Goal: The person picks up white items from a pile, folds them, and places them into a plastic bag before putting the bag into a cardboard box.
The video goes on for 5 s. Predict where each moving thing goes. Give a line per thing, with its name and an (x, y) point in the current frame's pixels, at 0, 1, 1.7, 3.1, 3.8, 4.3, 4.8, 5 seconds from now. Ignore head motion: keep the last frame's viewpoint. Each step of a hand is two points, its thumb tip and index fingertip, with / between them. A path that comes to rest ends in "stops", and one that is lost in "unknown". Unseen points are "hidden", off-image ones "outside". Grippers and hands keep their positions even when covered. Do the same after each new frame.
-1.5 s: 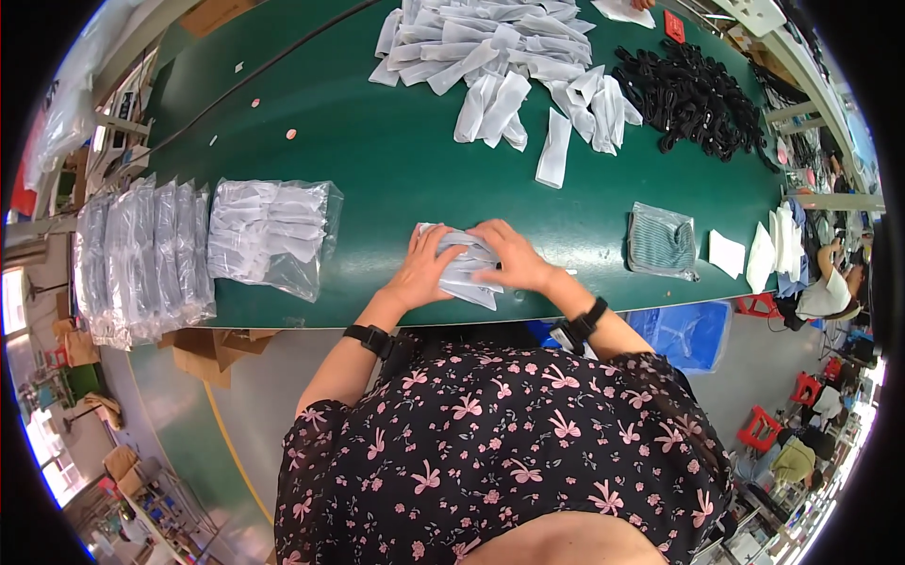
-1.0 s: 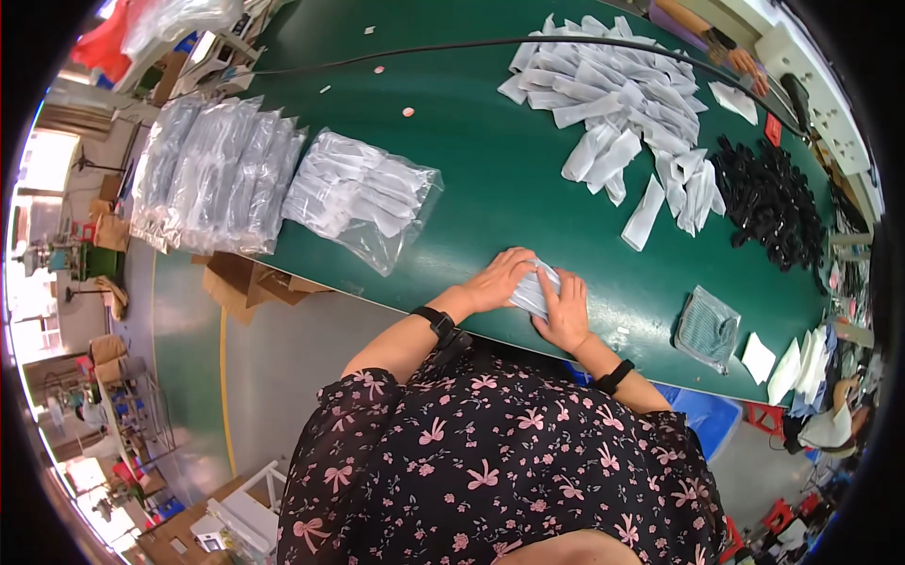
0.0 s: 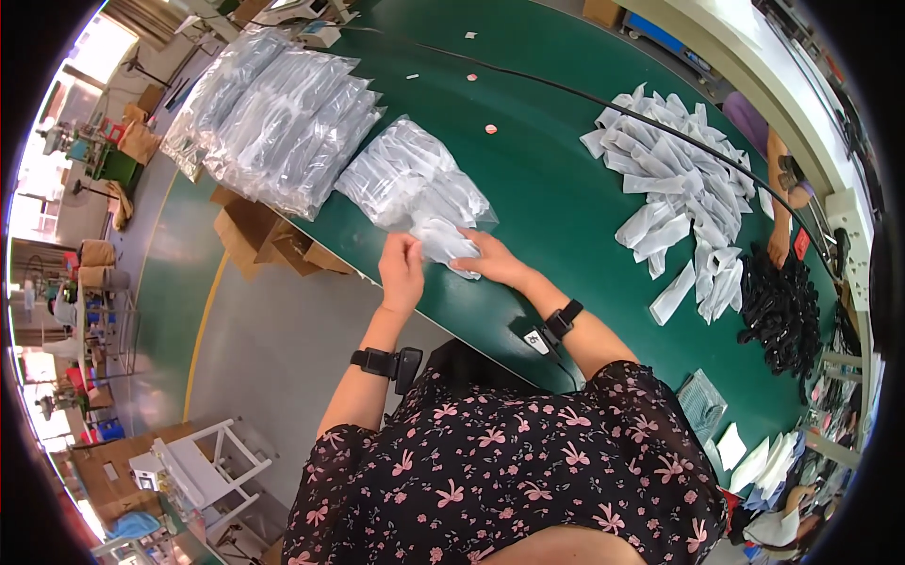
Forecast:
clear plastic bag of white packets: (412, 184) (418, 192) (432, 199) stops
white sleeve packet: (673, 292) (673, 292) (656, 296) (577, 346) hidden hidden hidden hidden
white sleeve packet: hidden hidden hidden hidden (643, 290) (644, 275) (624, 289) (623, 289)
left hand: (417, 248)/(414, 245) (441, 269)/(438, 266) (557, 303)/(555, 306) (562, 349)/(561, 339) (582, 357)/(590, 351) (572, 346)/(583, 343) (570, 347)/(586, 342) (569, 352)/(590, 343)
right hand: (452, 268)/(455, 232) (456, 256)/(460, 231) (640, 306)/(642, 310) (681, 277)/(680, 272) (589, 347)/(606, 338) (636, 296)/(648, 292) (617, 293)/(629, 287) (613, 292)/(618, 280)

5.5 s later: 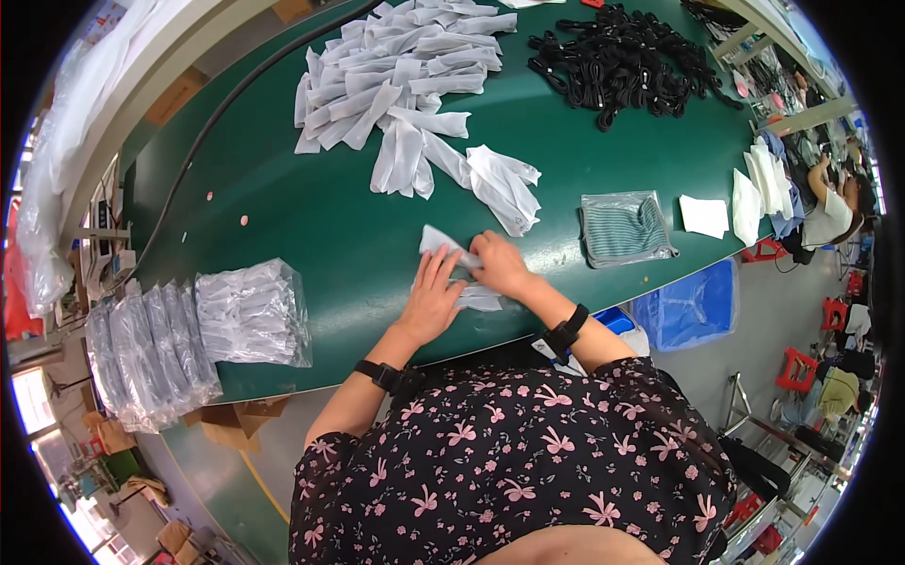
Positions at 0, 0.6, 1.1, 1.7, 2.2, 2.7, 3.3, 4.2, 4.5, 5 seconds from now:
clear plastic bag of white packets: (252, 314) (252, 314) (252, 314) (252, 314) (252, 314) (252, 314) (243, 318) (231, 316) (239, 321) (248, 312)
bundle of white packets: (467, 290) (473, 293) (475, 288) (474, 283) (479, 277) (479, 282) (382, 280) hidden hidden hidden
left hand: (460, 306)/(465, 282) (468, 315)/(477, 278) (467, 318)/(492, 278) (474, 318)/(481, 263) (481, 313)/(478, 251) (479, 310)/(476, 256) (308, 325)/(287, 320) (283, 315)/(281, 318) (289, 323)/(289, 324) (366, 310)/(363, 307)
right hand: (470, 272)/(473, 250) (506, 229)/(514, 217) (516, 221)/(522, 206) (494, 258)/(492, 243) (485, 314)/(493, 253) (498, 304)/(478, 266) (422, 293)/(395, 255) (303, 318)/(292, 274) (306, 310)/(288, 284) (400, 191)/(391, 171)

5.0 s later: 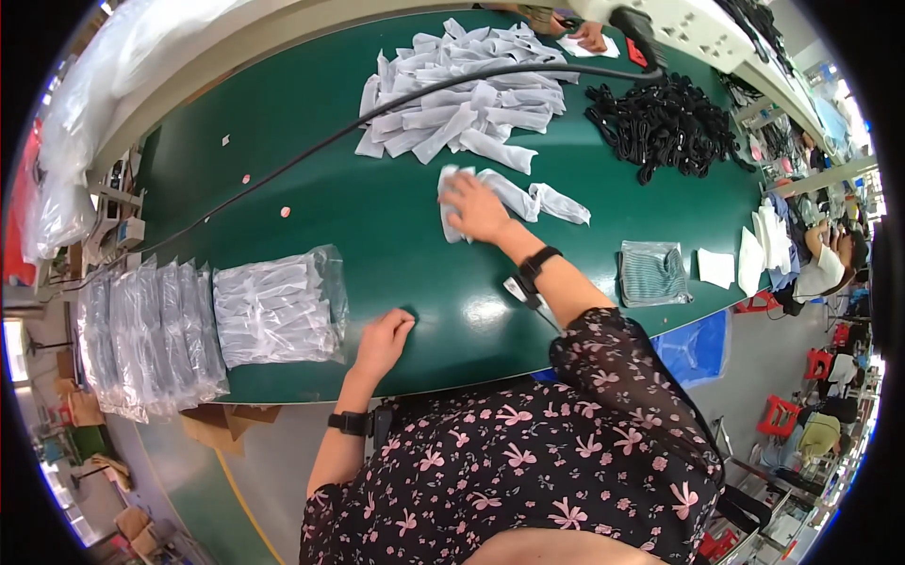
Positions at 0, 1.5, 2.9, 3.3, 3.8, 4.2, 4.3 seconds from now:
white sleeve packet: (511, 194) (511, 194) (486, 209) (496, 251) (496, 264) (482, 273) (482, 273)
left hand: (410, 323)/(407, 319) (491, 334)/(501, 312) (487, 328)/(506, 306) (486, 330)/(506, 294) stops
right hand: (454, 210)/(449, 190) (515, 284)/(518, 276) (496, 216)/(498, 197) (495, 249)/(493, 233) (493, 249)/(494, 246) (489, 242)/(490, 230) (499, 246)/(501, 229)

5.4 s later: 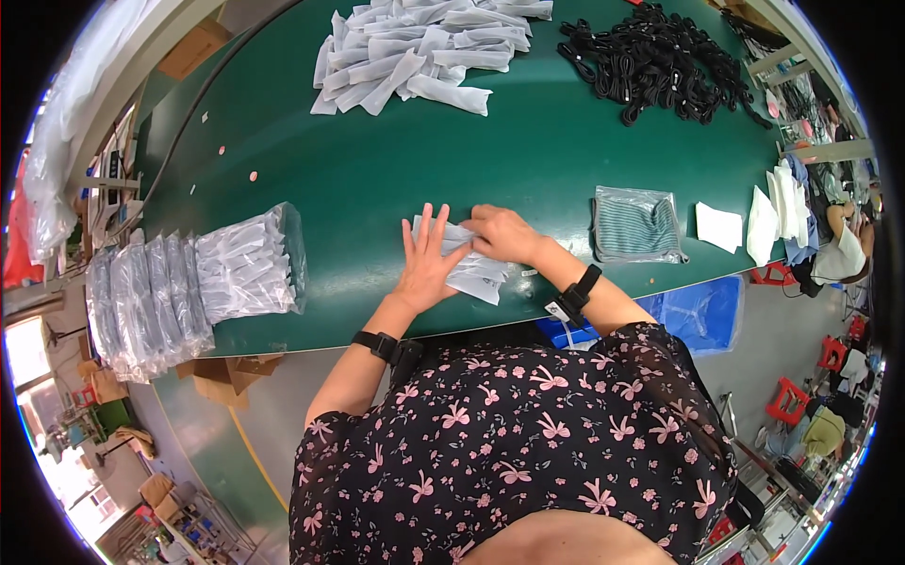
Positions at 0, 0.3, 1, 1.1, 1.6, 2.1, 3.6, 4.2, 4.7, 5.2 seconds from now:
bundle of white packets: (468, 261) (468, 260) (470, 251) (457, 252) (324, 273) (273, 285) hidden hidden hidden hidden
left hand: (456, 281)/(466, 235) (471, 285)/(467, 231) (450, 237)/(452, 217) (444, 239)/(447, 219) (292, 298)/(284, 296) (272, 307)/(270, 308) (265, 294)/(244, 276) (298, 315)/(278, 298) (294, 327)/(291, 328) (300, 328)/(297, 329)
right hand: (476, 241)/(470, 229) (480, 294)/(480, 237) (468, 281)/(455, 237) (460, 278)/(448, 237) (347, 280)/(330, 256) (290, 298)/(278, 266) (283, 280)/(276, 266) (307, 311)/(312, 303) (292, 322)/(299, 311) (293, 304)/(308, 293)

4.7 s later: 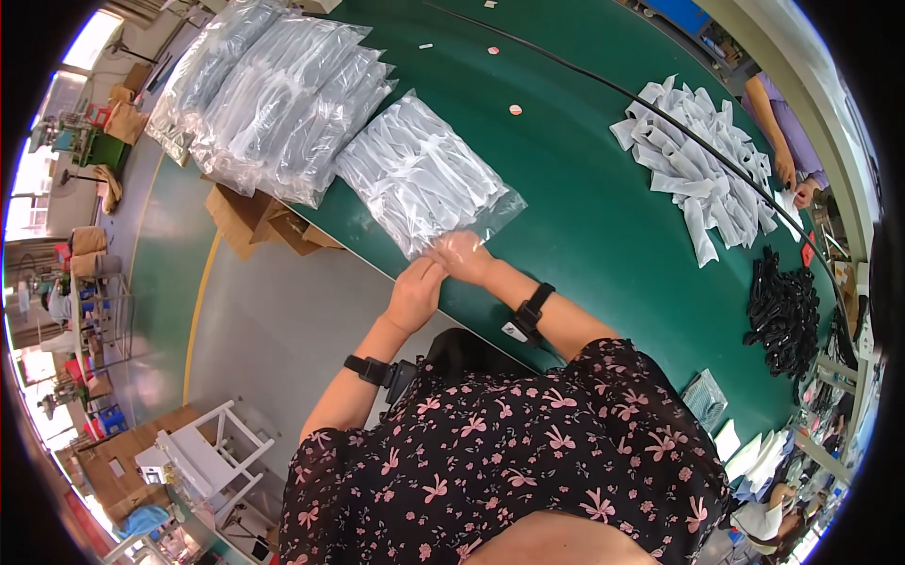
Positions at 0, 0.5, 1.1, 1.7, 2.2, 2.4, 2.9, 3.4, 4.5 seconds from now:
clear plastic bag of white packets: (424, 178) (423, 177) (423, 177) (422, 170) (424, 180) (424, 204) (363, 354) (238, 336) (257, 208)
left hand: (444, 275)/(442, 274) (443, 277)/(439, 276) (431, 275)/(416, 269) (425, 252)/(411, 249) (418, 263)/(388, 236) (398, 281)/(380, 248) (314, 383)/(320, 351) (239, 375)/(245, 357) (254, 233)/(261, 224)
right hand: (427, 259)/(441, 255) (447, 247)/(463, 248) (442, 251)/(454, 252) (517, 186)/(521, 184) (513, 203)/(507, 184) (509, 227)/(499, 202) (429, 296)/(394, 283) (273, 297)/(263, 297) (280, 188)/(279, 190)

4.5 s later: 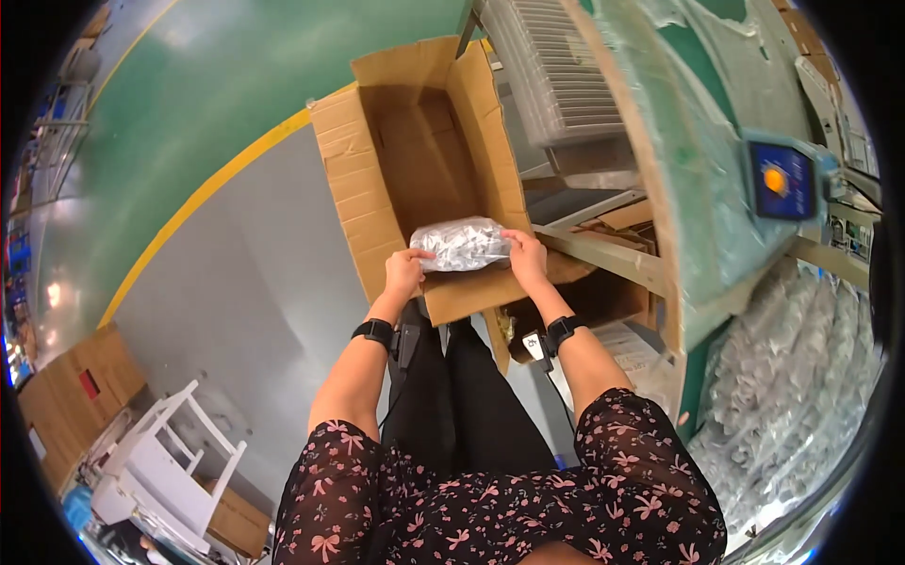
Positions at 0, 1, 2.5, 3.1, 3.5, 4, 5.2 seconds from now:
clear plastic bag of white packets: (461, 244) (459, 249) hidden hidden hidden hidden (467, 268)
clear plastic bag of white packets: hidden hidden (761, 458) (765, 472) (764, 474) outside (467, 221)
left hand: (411, 262)/(431, 255) (441, 287)/(440, 291) (730, 455)/(729, 432) (747, 461)/(749, 441) (749, 452)/(753, 437) unknown
right hand: (513, 238)/(504, 234) (505, 260)/(503, 260) (713, 499)/(732, 493) (718, 512)/(736, 505) (715, 517)/(734, 509) outside (531, 226)/(516, 221)

